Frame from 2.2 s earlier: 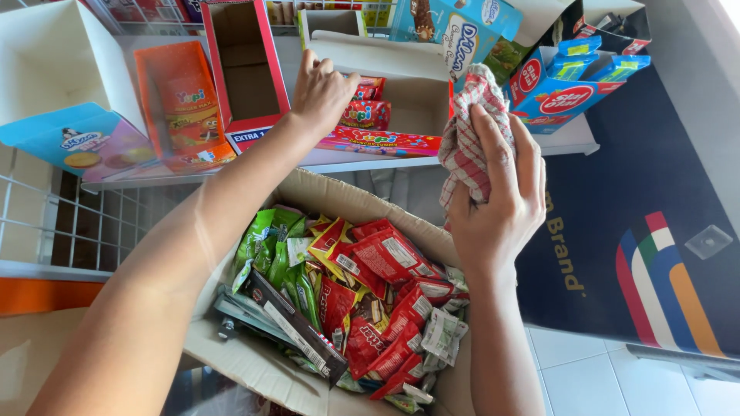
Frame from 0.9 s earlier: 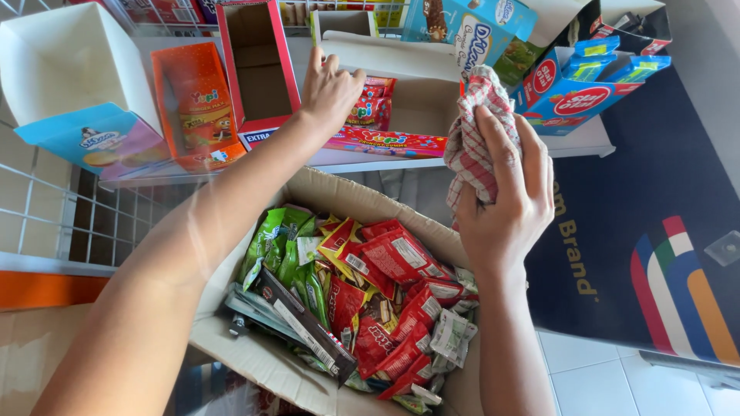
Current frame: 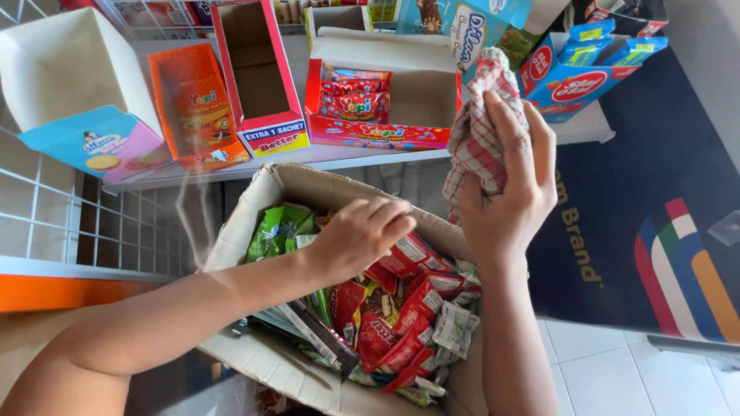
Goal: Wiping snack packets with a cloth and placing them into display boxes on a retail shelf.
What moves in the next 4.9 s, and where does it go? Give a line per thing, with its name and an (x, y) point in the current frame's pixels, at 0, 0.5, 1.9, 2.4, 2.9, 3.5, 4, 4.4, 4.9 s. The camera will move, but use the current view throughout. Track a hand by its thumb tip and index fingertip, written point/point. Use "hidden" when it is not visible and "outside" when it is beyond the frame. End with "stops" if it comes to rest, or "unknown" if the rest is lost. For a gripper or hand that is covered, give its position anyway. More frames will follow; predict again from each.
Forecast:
red and white checked cloth: (483, 125) (484, 123) (406, 182) (449, 201) (373, 187) (354, 177) (340, 207) (360, 182) (375, 179)
red Yupi candy packet: (419, 306) (419, 306) (362, 185) (383, 183) (332, 152) (330, 165) (333, 153) (306, 141) (320, 145)
left hand: (388, 251)/(401, 223) (367, 285)/(377, 285) (324, 156)/(338, 152) (321, 177)/(317, 119) (329, 160)/(342, 155) (301, 169)/(356, 153) (283, 154)/(345, 158) (261, 149)/(329, 133) (295, 152)/(332, 141)
right hand: (488, 170)/(495, 106) (486, 168)/(493, 109) (404, 212)/(396, 141) (411, 201)/(417, 157) (379, 216)/(375, 169) (361, 199)/(351, 167) (344, 233)/(311, 209) (367, 210)/(350, 169) (373, 210)/(363, 183)

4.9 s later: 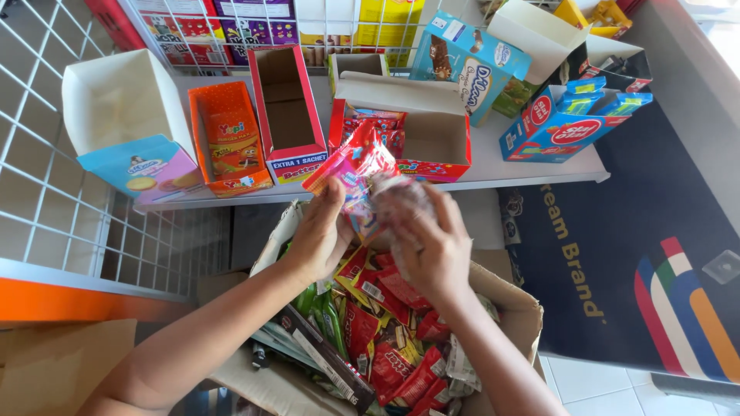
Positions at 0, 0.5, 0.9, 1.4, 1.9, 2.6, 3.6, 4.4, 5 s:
red and white checked cloth: (400, 208) (433, 183) (409, 195) (443, 172) (421, 241) (404, 200) (372, 222) (514, 191) (509, 185)
red Yupi candy packet: (354, 176) (387, 219) (370, 212) (357, 181) (369, 200) (370, 232) (328, 194) (382, 131) (399, 129)
left hand: (330, 181)/(361, 172) (356, 206)/(399, 209) (336, 194)/(387, 191) (282, 174)/(356, 156) (319, 175)/(331, 152) (351, 206)/(398, 206) (287, 175)/(350, 155) (347, 129)/(330, 110) (372, 108)/(371, 95)
right hand: (397, 236)/(390, 211) (428, 223)/(423, 179) (403, 224)/(392, 192) (439, 209)/(445, 169) (407, 237)/(411, 204) (406, 239)/(397, 209) (374, 250)/(362, 212) (502, 186)/(522, 155) (491, 188)/(513, 156)

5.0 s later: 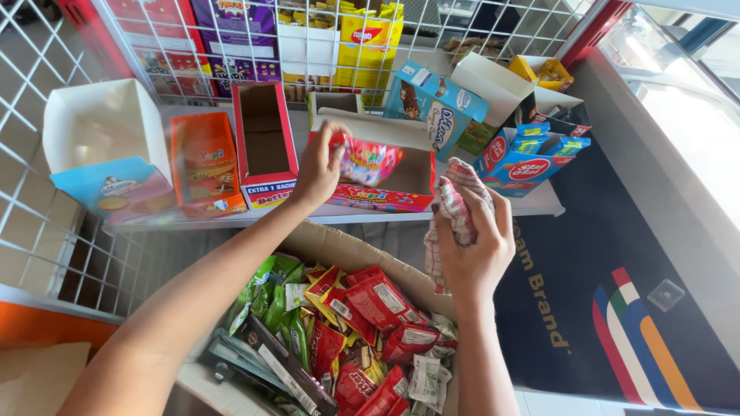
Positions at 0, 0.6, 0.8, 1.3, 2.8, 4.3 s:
red and white checked cloth: (456, 210) (451, 210) (446, 207) (448, 210) (365, 229) (353, 261)
red Yupi candy packet: (365, 162) (361, 177) (360, 178) (351, 175) stops
red Yupi candy packet: (385, 393) (385, 393) (385, 393) (385, 393) (349, 245) (360, 210)
left hand: (342, 144)/(340, 132) (335, 159)/(343, 152) (335, 157)/(341, 148) (355, 210)/(358, 211) (347, 218)/(351, 225) (331, 201)/(380, 211)
right hand: (442, 213)/(457, 186) (437, 215)/(456, 189) (433, 213)/(451, 190) (435, 218)/(451, 192) (366, 248)/(366, 224) (346, 285)/(350, 256)

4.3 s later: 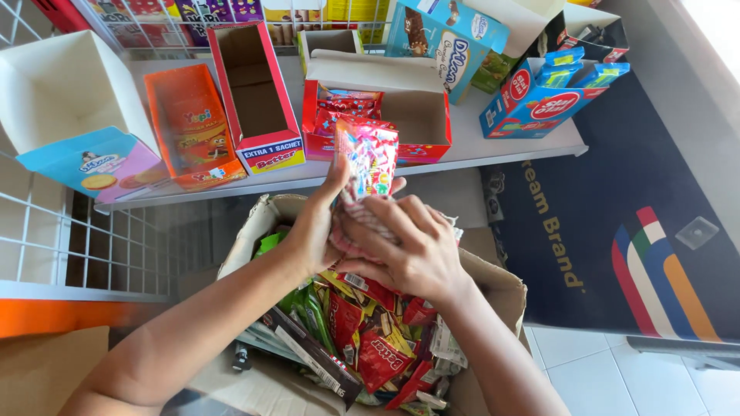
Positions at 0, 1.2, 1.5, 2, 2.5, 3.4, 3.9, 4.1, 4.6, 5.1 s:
red and white checked cloth: (361, 225) (375, 181) (358, 227) (366, 210) (431, 225) (336, 212) (362, 209) (399, 189) (461, 154) (468, 137)
red Yupi candy packet: (367, 168) (353, 164) (354, 167) (374, 172) (395, 182) (362, 160) (362, 162) (383, 167) (401, 183) (348, 113)
left hand: (329, 158)/(385, 165) (336, 176)/(368, 168) (321, 167)/(367, 152) (334, 169)/(384, 163) (343, 157)/(370, 133) (302, 139)/(340, 102) (303, 147)/(327, 107) (295, 141)/(329, 110) (370, 179)/(366, 174) (279, 109)/(286, 108)
right hand: (354, 251)/(357, 220) (385, 209)/(374, 190) (363, 242)/(351, 227) (364, 225)/(362, 204) (401, 200)/(413, 172) (352, 245)/(340, 227) (344, 244)/(365, 201) (388, 212)/(400, 183) (447, 177)/(463, 142) (453, 174)/(452, 150)

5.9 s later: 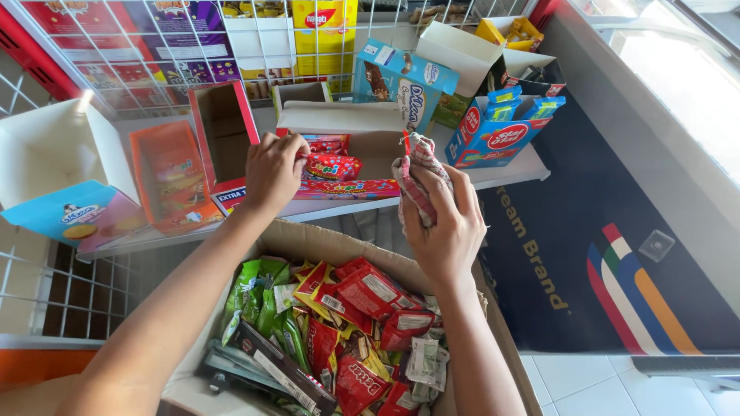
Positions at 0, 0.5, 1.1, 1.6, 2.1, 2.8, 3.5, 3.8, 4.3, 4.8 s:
red and white checked cloth: (419, 176) (412, 176) (407, 181) (403, 182) (393, 185) (388, 182) (410, 170) (415, 171) (379, 149) (428, 185)
red Yupi candy packet: (331, 168) (325, 167) (329, 171) (322, 168) (318, 166) (318, 167) (300, 170) (303, 170) (311, 160) (311, 160)
left hand: (304, 157)/(303, 151) (294, 157)/(302, 157) (312, 176)/(322, 164) (312, 183)/(318, 162) (298, 157)/(306, 158) (327, 177)/(330, 161) (288, 158)/(295, 152) (294, 163)/(291, 161) (338, 161)/(340, 128) (356, 186)/(369, 164)
right hand: (409, 196)/(418, 168) (404, 199)/(412, 169) (399, 200)/(404, 172) (395, 199)/(401, 172) (389, 201)/(392, 179) (379, 192)/(389, 174) (353, 159)/(356, 149) (356, 164)/(352, 150) (355, 141)/(362, 134) (421, 178)/(430, 160)

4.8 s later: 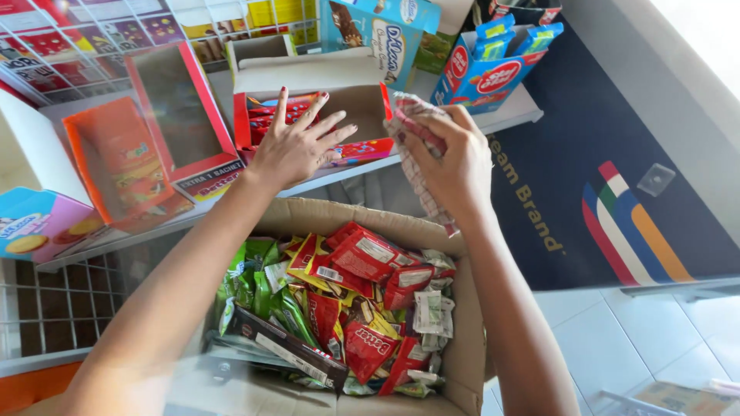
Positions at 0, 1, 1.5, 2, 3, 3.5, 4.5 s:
red and white checked cloth: (416, 144) (407, 177) (419, 166) (323, 156) (346, 191) (409, 230) (313, 221)
red Yupi candy packet: (365, 253) (365, 253) (373, 257) (359, 162) (359, 155) (374, 180) (327, 197)
left hand: (336, 152)/(348, 125) (362, 170)/(353, 157) (360, 250)/(353, 241) (312, 150)/(345, 144) (321, 147)/(354, 118) (316, 148)/(354, 147) (304, 151)/(350, 135)
right hand: (408, 137)/(416, 116) (389, 197)/(400, 167) (407, 189)/(416, 163) (325, 195)/(318, 138) (347, 220)/(343, 183) (419, 154)/(402, 149) (318, 267)/(307, 240)

